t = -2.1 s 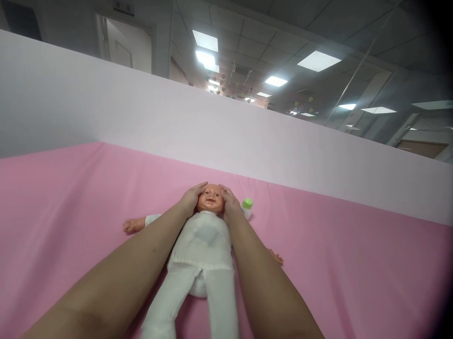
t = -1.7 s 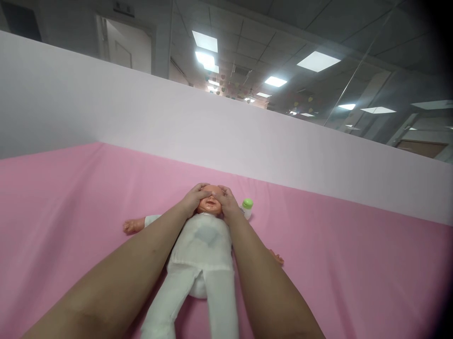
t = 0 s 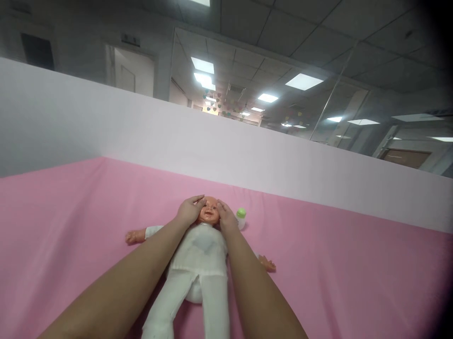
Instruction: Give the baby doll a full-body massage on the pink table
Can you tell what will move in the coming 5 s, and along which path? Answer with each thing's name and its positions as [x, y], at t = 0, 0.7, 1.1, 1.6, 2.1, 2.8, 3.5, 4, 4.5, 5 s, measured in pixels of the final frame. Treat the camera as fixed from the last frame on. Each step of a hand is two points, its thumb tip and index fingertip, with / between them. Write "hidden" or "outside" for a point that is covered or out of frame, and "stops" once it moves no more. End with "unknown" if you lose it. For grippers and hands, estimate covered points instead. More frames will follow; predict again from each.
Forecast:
left hand: [207, 198]/[205, 198] [207, 214]/[202, 201] [206, 215]/[202, 203] [204, 213]/[201, 205] [207, 214]/[204, 203] [202, 209]/[202, 202] [199, 207]/[201, 202] [207, 213]/[203, 202] [198, 207]/[198, 201] [207, 212]/[202, 202]
right hand: [218, 202]/[217, 199] [208, 219]/[220, 204] [210, 217]/[218, 204] [215, 213]/[219, 204] [208, 215]/[219, 206] [215, 212]/[218, 206] [218, 212]/[217, 210] [210, 216]/[218, 211] [220, 211]/[217, 208] [211, 214]/[218, 209]

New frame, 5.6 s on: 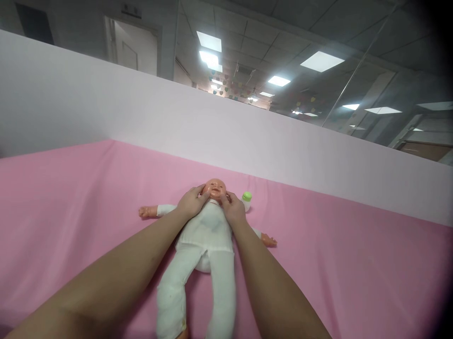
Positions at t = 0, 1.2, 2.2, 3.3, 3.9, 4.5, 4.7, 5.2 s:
right hand: [222, 194]/[223, 193] [215, 198]/[223, 195] [227, 199]/[228, 194] [238, 207]/[241, 188] [193, 216]/[195, 190] [176, 243]/[182, 203] [183, 233]/[190, 197] [180, 238]/[180, 207]

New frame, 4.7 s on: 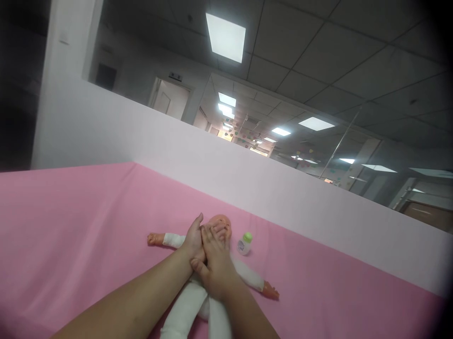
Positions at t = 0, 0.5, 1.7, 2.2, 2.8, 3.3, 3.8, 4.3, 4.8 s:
left hand: [206, 213]/[221, 220] [195, 208]/[207, 213] [210, 215]/[225, 222] [194, 208]/[209, 213] [208, 213]/[225, 220] [195, 207]/[213, 211] [209, 212]/[228, 220] [198, 206]/[216, 212] [208, 211]/[221, 221]
right hand: [192, 263]/[204, 228] [190, 268]/[194, 236] [190, 270]/[206, 229] [188, 273]/[199, 232] [193, 264]/[207, 228] [191, 274]/[197, 234] [198, 257]/[209, 227] [187, 274]/[197, 232] [197, 256]/[206, 227]

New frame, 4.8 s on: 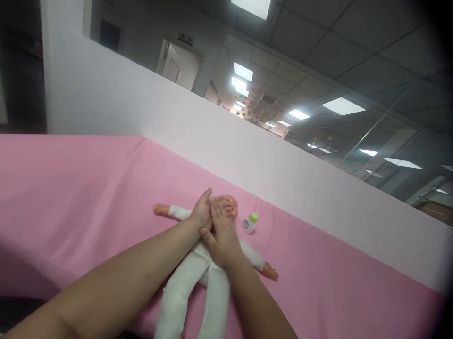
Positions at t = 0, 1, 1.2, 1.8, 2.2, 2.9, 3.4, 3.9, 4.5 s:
baby doll in white outfit: [208, 243] [220, 233] [219, 231] [223, 236] [222, 238] [224, 238] [220, 240] [225, 238] [218, 242]
left hand: [214, 188]/[226, 199] [211, 215]/[209, 221] [212, 215]/[209, 221] [226, 269]/[233, 272] [224, 258]/[237, 245] [214, 216]/[215, 218] [215, 216]/[215, 217] [226, 286]/[244, 279] [221, 235]/[225, 217]
right hand: [201, 229]/[212, 203] [188, 298]/[185, 258] [205, 275]/[206, 237] [238, 233]/[231, 230] [238, 233]/[230, 232] [202, 291]/[195, 261] [221, 242]/[223, 219] [237, 235]/[230, 233] [238, 237]/[230, 230]

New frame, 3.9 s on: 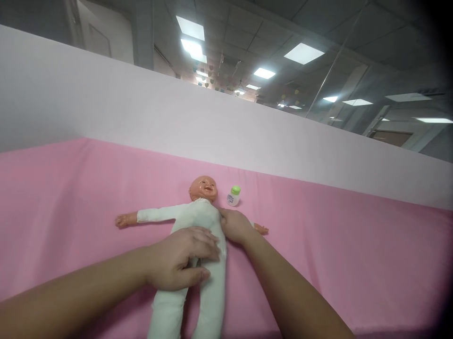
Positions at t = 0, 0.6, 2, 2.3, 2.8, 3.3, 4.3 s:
left hand: [210, 278]/[228, 262] [201, 224]/[203, 203] [195, 217]/[201, 210] [212, 268]/[230, 254] [212, 246]/[221, 227] [196, 211]/[197, 203] [189, 207]/[194, 205]
right hand: [220, 217]/[214, 216] [222, 219]/[213, 214] [219, 215]/[212, 210] [220, 219]/[216, 217] [218, 221]/[215, 215] [222, 217]/[214, 215] [205, 224]/[203, 206]

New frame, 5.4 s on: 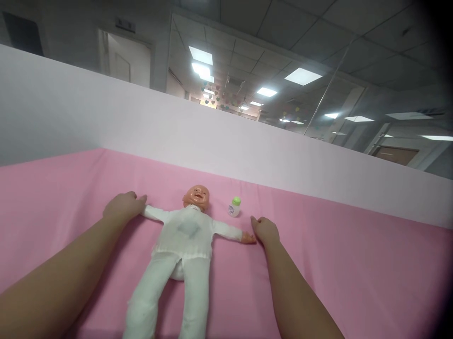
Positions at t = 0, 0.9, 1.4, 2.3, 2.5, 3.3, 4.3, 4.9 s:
left hand: [146, 196]/[138, 200] [148, 199]/[145, 200] [154, 199]/[152, 198] [155, 199]/[152, 198] [155, 197]/[151, 198] [158, 199]/[155, 198] [158, 199]/[153, 199] [154, 201]/[156, 197]
right hand: [253, 215]/[256, 224] [243, 241]/[247, 237] [244, 222]/[248, 219] [250, 215]/[251, 212] [249, 211]/[251, 215] [245, 218]/[248, 218] stops

